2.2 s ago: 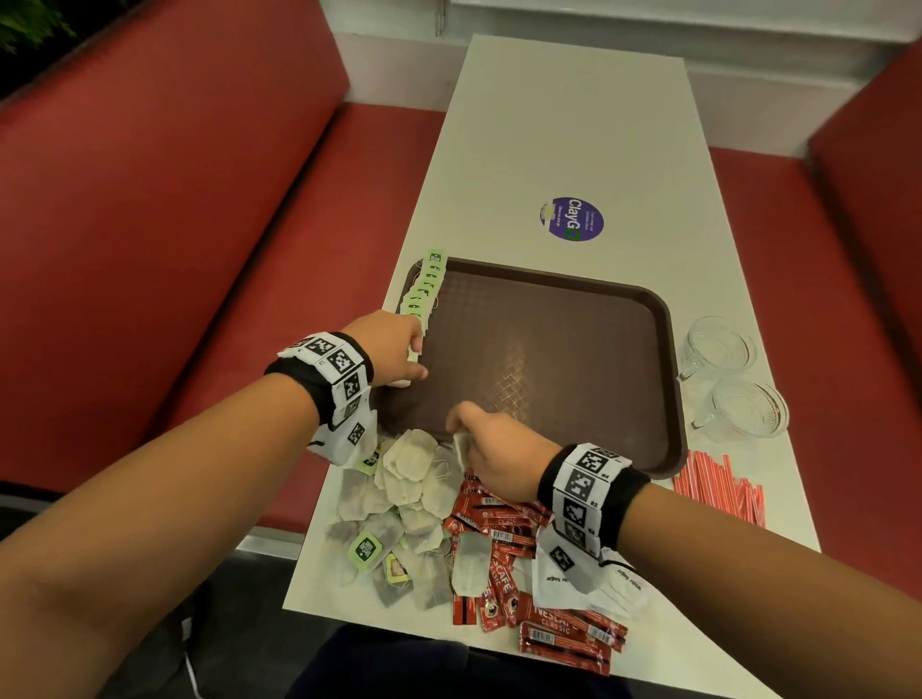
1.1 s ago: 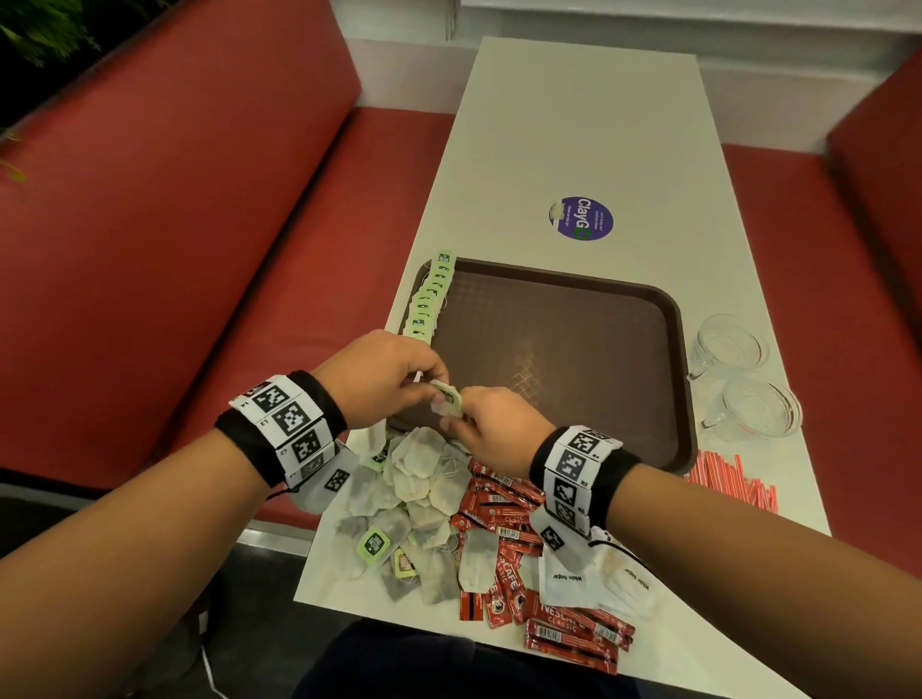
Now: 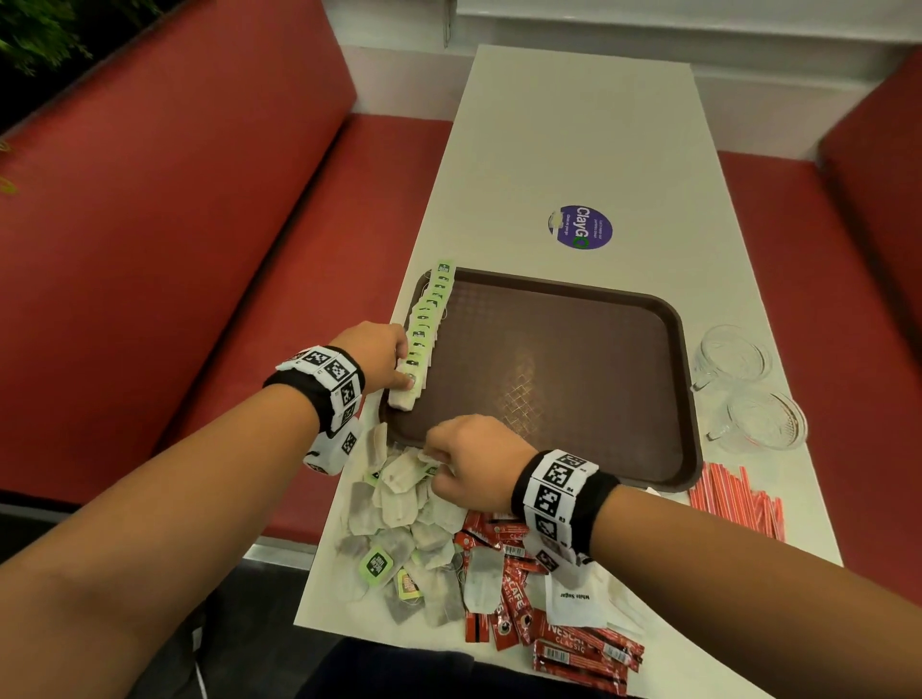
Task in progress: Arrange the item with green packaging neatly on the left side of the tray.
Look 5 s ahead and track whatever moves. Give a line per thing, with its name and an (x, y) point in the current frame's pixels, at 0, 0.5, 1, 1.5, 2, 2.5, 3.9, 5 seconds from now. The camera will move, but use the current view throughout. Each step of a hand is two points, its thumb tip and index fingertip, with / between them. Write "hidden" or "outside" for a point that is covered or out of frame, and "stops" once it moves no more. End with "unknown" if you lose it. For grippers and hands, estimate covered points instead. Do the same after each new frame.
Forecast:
green-tagged tea bag: (429, 460) (442, 460) (444, 432) (430, 381) (406, 392) (411, 397) hidden hidden
green-tagged tea bag: hidden hidden hidden hidden hidden (459, 483) (453, 428) (409, 404)
left hand: (411, 387)/(400, 361) (425, 385)/(406, 381) (448, 423)/(443, 420) (423, 364)/(422, 366) (403, 375)/(402, 374) (410, 412)/(403, 386) (450, 412)/(453, 417) (410, 381)/(402, 375)
right hand: (439, 473)/(450, 465) (456, 455)/(456, 450) (455, 426)/(454, 417) (459, 462)/(449, 439) (462, 485)/(447, 473) (459, 500)/(453, 477) (446, 436)/(462, 434) (477, 457)/(481, 453)

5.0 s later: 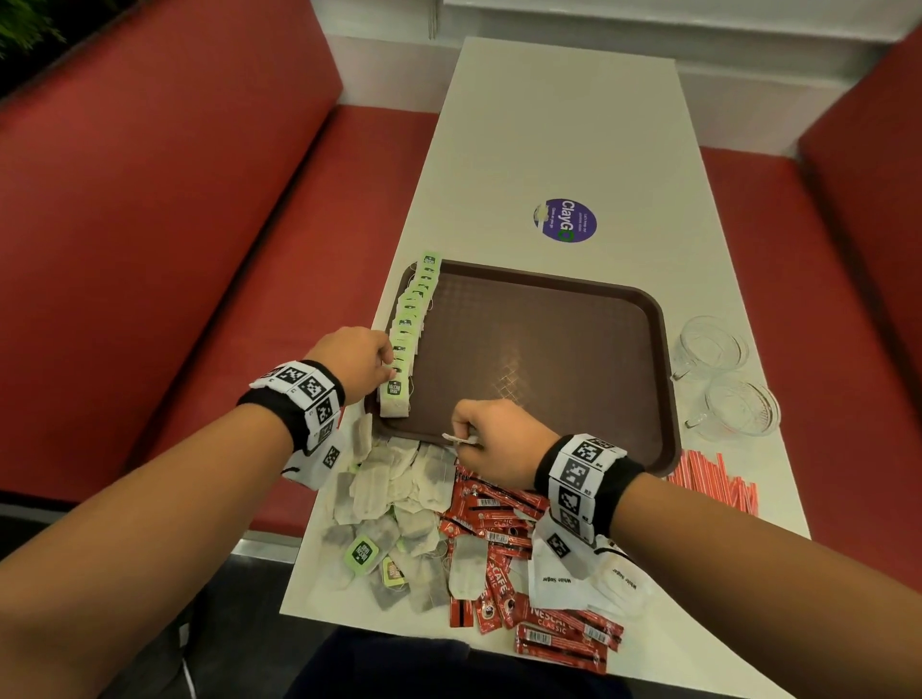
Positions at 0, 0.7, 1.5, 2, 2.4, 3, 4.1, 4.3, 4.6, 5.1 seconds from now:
green-tagged tea bag: (461, 438) (452, 433) (395, 391) (397, 398) (403, 407) (396, 406) stops
green-tagged tea bag: hidden hidden hidden hidden hidden (364, 433) (455, 407) (465, 397) (475, 366) (448, 289)
green-tagged tea bag: hidden hidden hidden hidden hidden hidden (472, 418) (484, 408) (502, 378) (520, 341)
left hand: (395, 372)/(388, 366) (403, 407)/(390, 390) (393, 367)/(394, 368) (392, 384)/(391, 370) (412, 415)/(380, 397) (379, 460)/(330, 448) (451, 396)/(455, 398) (457, 391)/(461, 392) (466, 372)/(469, 364) (440, 277)/(441, 277)
right hand: (461, 445)/(465, 442) (448, 433)/(456, 434) (442, 479)/(438, 461) (431, 512)/(434, 480) (438, 499)/(444, 490) (433, 458)/(445, 462) (438, 418)/(454, 428) (452, 399)/(467, 409) (470, 375)/(475, 381) (511, 352)/(517, 348)

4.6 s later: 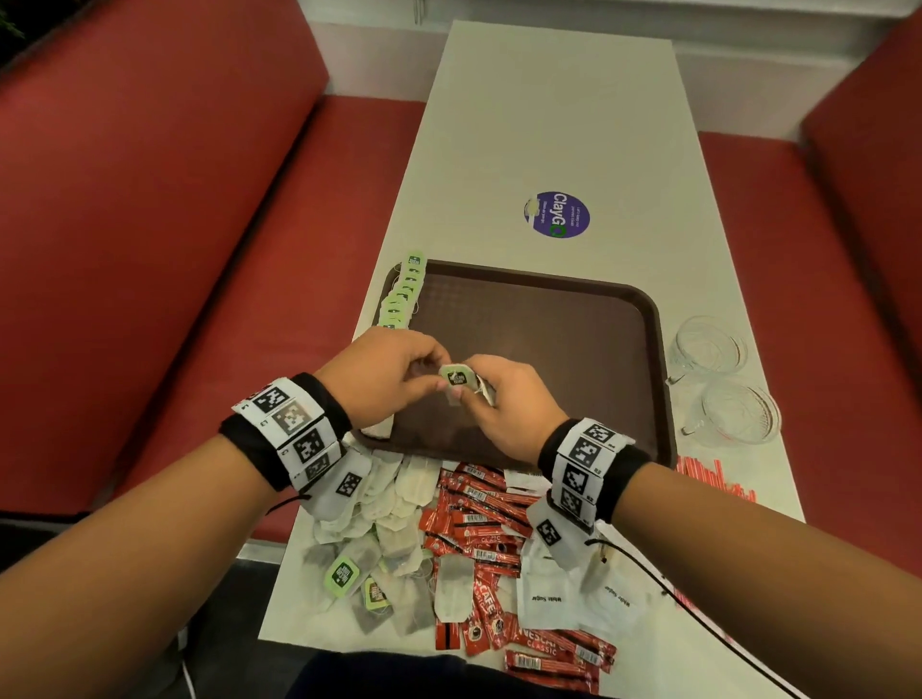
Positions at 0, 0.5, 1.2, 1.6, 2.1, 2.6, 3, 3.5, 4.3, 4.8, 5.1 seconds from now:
green-tagged tea bag: (457, 379) (433, 291) (441, 281) (438, 275) (434, 268) stops
green-tagged tea bag: (486, 391) (504, 352) (500, 361) (495, 361) (482, 353) (429, 302) (435, 286) stops
green-tagged tea bag: hidden hidden hidden hidden hidden (418, 478) (416, 484) (418, 479) (434, 440) (450, 458) (458, 458)
left hand: (448, 384)/(451, 376) (424, 280)/(426, 278) (425, 293)/(437, 293) (474, 274)/(469, 278) (477, 343)/(473, 343) (420, 293)/(418, 295) (427, 273)/(423, 276) (451, 305)/(437, 292) (406, 368)/(404, 372) (402, 498)/(408, 476) (412, 486)/(417, 479)
right hand: (453, 386)/(459, 392) (496, 360)/(502, 356) (496, 364)/(505, 369) (484, 355)/(489, 360) (462, 362)/(480, 369) (440, 438)/(439, 409) (427, 516)/(409, 469) (418, 497)/(420, 477) (437, 453)/(451, 448) (455, 466)/(467, 464) (457, 467)/(465, 460)

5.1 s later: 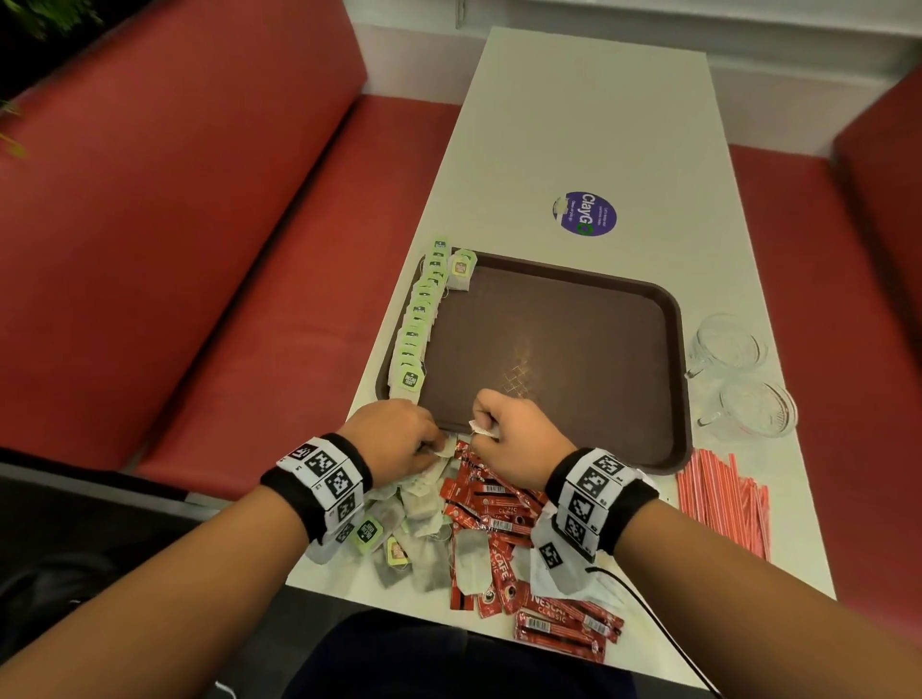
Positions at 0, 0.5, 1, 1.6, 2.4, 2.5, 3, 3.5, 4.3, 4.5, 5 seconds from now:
green-tagged tea bag: (444, 448) (469, 382) (464, 301) (460, 274) (459, 270) (459, 269) (458, 266) (458, 266) hidden hidden hidden
green-tagged tea bag: (483, 428) (496, 393) (511, 352) (516, 349) (510, 333) (509, 328) (494, 325) (450, 297) (452, 290) stops
left hand: (436, 455)/(440, 450) (462, 371)/(464, 373) (458, 300)/(452, 306) (452, 276)/(440, 263) (521, 255)/(499, 276) (534, 266)/(502, 295) (487, 324)/(488, 324) (447, 282)/(446, 279) (471, 296)/(456, 275) (479, 291)/(458, 295) (436, 443)/(420, 430)
right hand: (480, 438)/(489, 430) (461, 400)/(472, 402) (493, 356)/(500, 334) (500, 348)/(503, 352) (504, 338)/(504, 343) (503, 332)/(503, 339) (480, 338)/(482, 343) (445, 463)/(429, 441) (441, 458)/(416, 451) (438, 456)/(425, 454) (451, 442)/(455, 445)

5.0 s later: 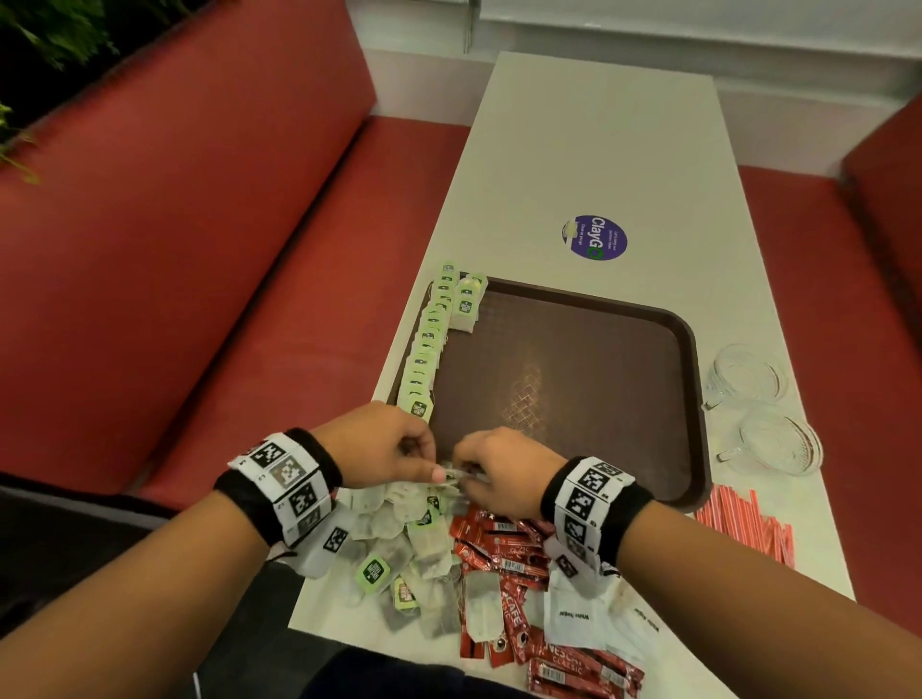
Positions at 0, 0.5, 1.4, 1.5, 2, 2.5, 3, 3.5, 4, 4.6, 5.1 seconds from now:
green-tagged tea bag: (445, 476) (448, 472) (480, 378) (476, 358) (462, 313) (468, 324) (469, 324) (471, 296) (471, 296) hidden hidden
green-tagged tea bag: (464, 471) (459, 455) (502, 390) (506, 380) (511, 390) (511, 391) (514, 385) (510, 359) (461, 345) (458, 329) (465, 340)
left hand: (446, 481)/(429, 465) (457, 485)/(441, 448) (474, 375)/(478, 376) (465, 346)/(470, 348) (458, 304)/(454, 297) (482, 316)/(458, 298) (479, 310)/(459, 300) (519, 366)/(506, 363) (456, 335)/(457, 330) (460, 319)/(451, 308) (482, 333)/(459, 315)
right hand: (461, 478)/(465, 481) (470, 467)/(478, 468) (474, 393)/(480, 395) (485, 384)/(486, 372) (508, 394)/(515, 394) (509, 396)/(513, 394) (509, 388)/(509, 388) (504, 369)/(512, 375) (464, 411)/(472, 385) (436, 534)/(445, 493) (423, 548)/(445, 508)

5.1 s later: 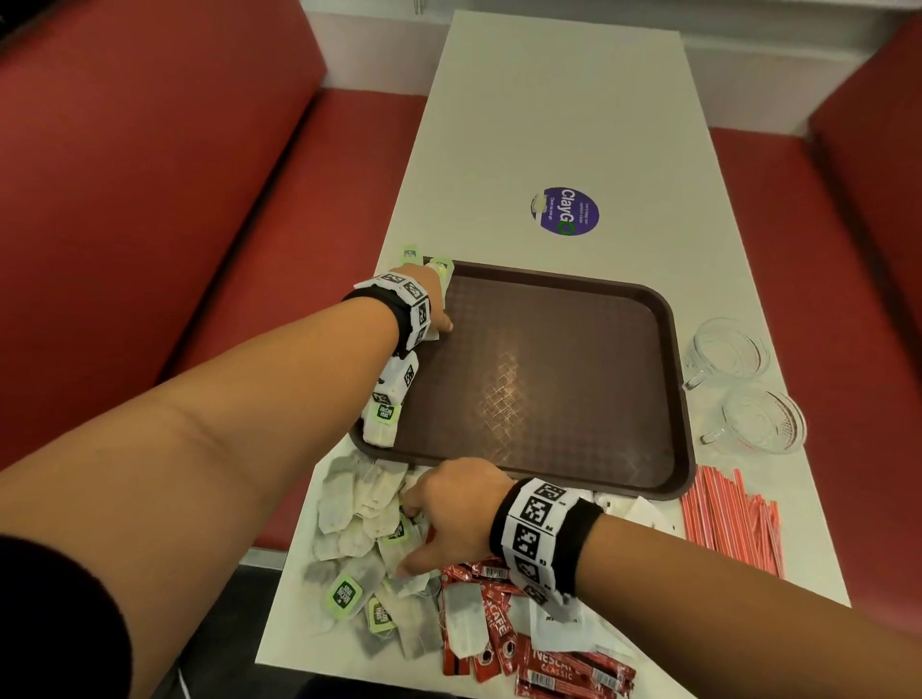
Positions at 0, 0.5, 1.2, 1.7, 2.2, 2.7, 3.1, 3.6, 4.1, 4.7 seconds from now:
green-tagged tea bag: hidden hidden (396, 528) (406, 499) (423, 449) (431, 420) (423, 337) (424, 325) (428, 337) (426, 323)
green-tagged tea bag: hidden hidden (409, 510) (433, 507) (479, 455) (465, 418) (473, 379) (480, 400) (476, 397) (466, 403)
left hand: (450, 323)/(424, 305) (429, 373)/(422, 378) (382, 543)/(382, 520) (400, 488)/(402, 491) (417, 439)/(419, 439) (435, 400)/(436, 402) (422, 336)/(418, 323) (424, 317)/(408, 302) (445, 330)/(415, 322) (462, 396)/(461, 390)
right hand: (397, 565)/(420, 516) (413, 549)/(415, 520) (404, 549)/(406, 502) (440, 504)/(446, 510) (494, 452)/(478, 446) (435, 426)/(449, 428) (463, 390)/(468, 369) (478, 401)/(484, 406) (468, 402)/(475, 404) (456, 397)/(465, 402)

